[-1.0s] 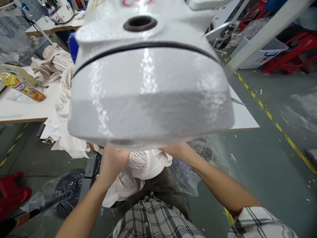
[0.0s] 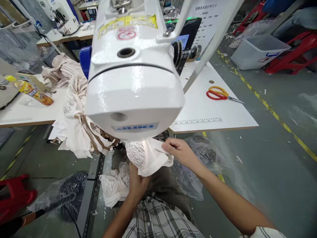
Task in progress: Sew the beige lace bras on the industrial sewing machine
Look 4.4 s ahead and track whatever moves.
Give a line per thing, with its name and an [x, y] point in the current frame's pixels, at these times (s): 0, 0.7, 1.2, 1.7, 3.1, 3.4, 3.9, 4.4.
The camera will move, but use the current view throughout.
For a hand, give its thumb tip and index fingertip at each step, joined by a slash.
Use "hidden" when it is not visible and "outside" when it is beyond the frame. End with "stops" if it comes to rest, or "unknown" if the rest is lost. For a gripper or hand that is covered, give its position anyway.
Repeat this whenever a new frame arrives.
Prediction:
beige lace bra: [148, 156] [155, 159] [153, 159] [153, 159] hidden hidden hidden hidden
beige lace bra: [115, 186] [115, 186] [115, 190] [156, 194] [148, 159] [145, 161] [149, 163] [148, 175]
left hand: [149, 170]/[139, 156] [138, 172]/[136, 163] [110, 190]/[109, 202] [146, 178]/[143, 183] [132, 142]/[126, 152] [127, 143]/[126, 147] [126, 146]/[127, 148] [183, 215]/[169, 188]
right hand: [162, 144]/[168, 153] [189, 152]/[191, 154] [126, 196]/[123, 181] [168, 213]/[175, 210] [148, 139]/[155, 148] [153, 171]/[145, 160] [167, 161]/[164, 165] [168, 204]/[168, 211]

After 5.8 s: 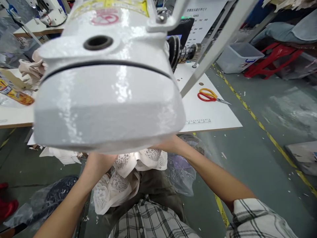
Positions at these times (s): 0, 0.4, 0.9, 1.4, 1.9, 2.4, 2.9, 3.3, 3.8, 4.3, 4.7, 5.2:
beige lace bra: [139, 161] [137, 160] [145, 156] [153, 194] [138, 165] [141, 163] [143, 160] [146, 164] [149, 162] [151, 160] stops
beige lace bra: [115, 190] [115, 190] [115, 190] [115, 190] [115, 190] [115, 190] [115, 190] [115, 190] [117, 190] [119, 202] [116, 198] [119, 225]
left hand: [122, 141]/[116, 147] [115, 136]/[108, 150] [117, 144]/[110, 154] [148, 184]/[142, 180] [122, 146]/[118, 155] [110, 153]/[106, 152] unknown
right hand: [140, 145]/[144, 143] [156, 141]/[149, 133] [165, 140]/[161, 139] [141, 180]/[143, 189] [136, 146]/[144, 151] [145, 147]/[155, 153] [154, 150]/[160, 157] [169, 150]/[171, 158] [155, 163]/[154, 160] [116, 221]/[130, 208] [118, 207]/[123, 198] [119, 222]/[126, 216]

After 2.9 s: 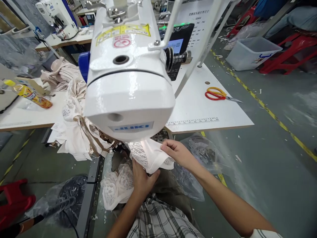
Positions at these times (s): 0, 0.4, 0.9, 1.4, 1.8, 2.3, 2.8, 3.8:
beige lace bra: [150, 155] [153, 160] [156, 159] [157, 157] [157, 157] [157, 157] [157, 157] hidden
beige lace bra: [117, 186] [117, 186] [122, 186] [123, 196] [121, 193] [112, 222] [133, 176] [146, 153]
right hand: [160, 146]/[165, 153] [174, 146]/[177, 154] [162, 160]/[160, 157] [125, 211]/[138, 201] [127, 200]/[131, 192] [128, 209]/[134, 205] [150, 154]/[158, 161] [156, 171]/[150, 167]

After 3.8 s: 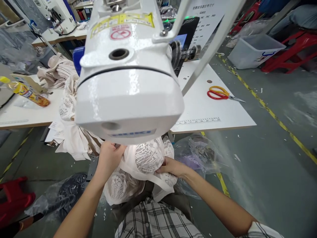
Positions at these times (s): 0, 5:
beige lace bra: [146, 161] [182, 216]
left hand: [124, 145]/[115, 154] [166, 202]/[163, 209]
right hand: [156, 172]/[149, 168] [175, 201]/[165, 212]

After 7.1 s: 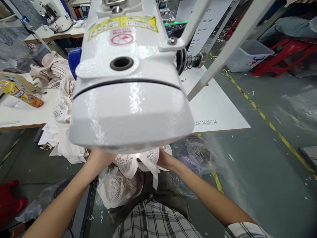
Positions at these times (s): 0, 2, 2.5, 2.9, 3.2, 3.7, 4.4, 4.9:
beige lace bra: [140, 163] [141, 165] [146, 163] [147, 160] [155, 160] [153, 160] [153, 160] hidden
beige lace bra: [117, 188] [117, 188] [117, 188] [117, 188] [117, 188] [111, 199] [167, 212] [149, 181]
right hand: [156, 148]/[143, 145] [144, 148]/[152, 152] [154, 149]/[164, 156] [159, 152]/[163, 159] [187, 151]/[190, 155] [119, 219]/[112, 193] [178, 224]/[185, 215] [149, 155]/[159, 164]

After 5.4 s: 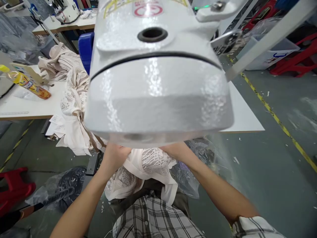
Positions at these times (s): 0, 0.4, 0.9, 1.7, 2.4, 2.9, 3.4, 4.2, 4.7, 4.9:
beige lace bra: [151, 165] [152, 166] [164, 173] [153, 166] [151, 157] [150, 157] [161, 156] [150, 164] [149, 162] [152, 160]
left hand: [133, 142]/[132, 149] [127, 141]/[122, 150] [126, 141]/[125, 145] [140, 150]/[127, 161] [134, 137]/[129, 141] [131, 137]/[123, 145] [121, 140]/[120, 140] [135, 145]/[125, 158] [129, 142]/[129, 146] [126, 152]/[121, 143]
right hand: [150, 141]/[155, 146] [156, 175]/[148, 169] [171, 165]/[169, 171] [155, 151]/[160, 156] [153, 141]/[154, 136] [163, 147]/[155, 142] [181, 139]/[177, 137] [149, 145]/[159, 152] [150, 143]/[158, 148] [159, 146]/[168, 153]

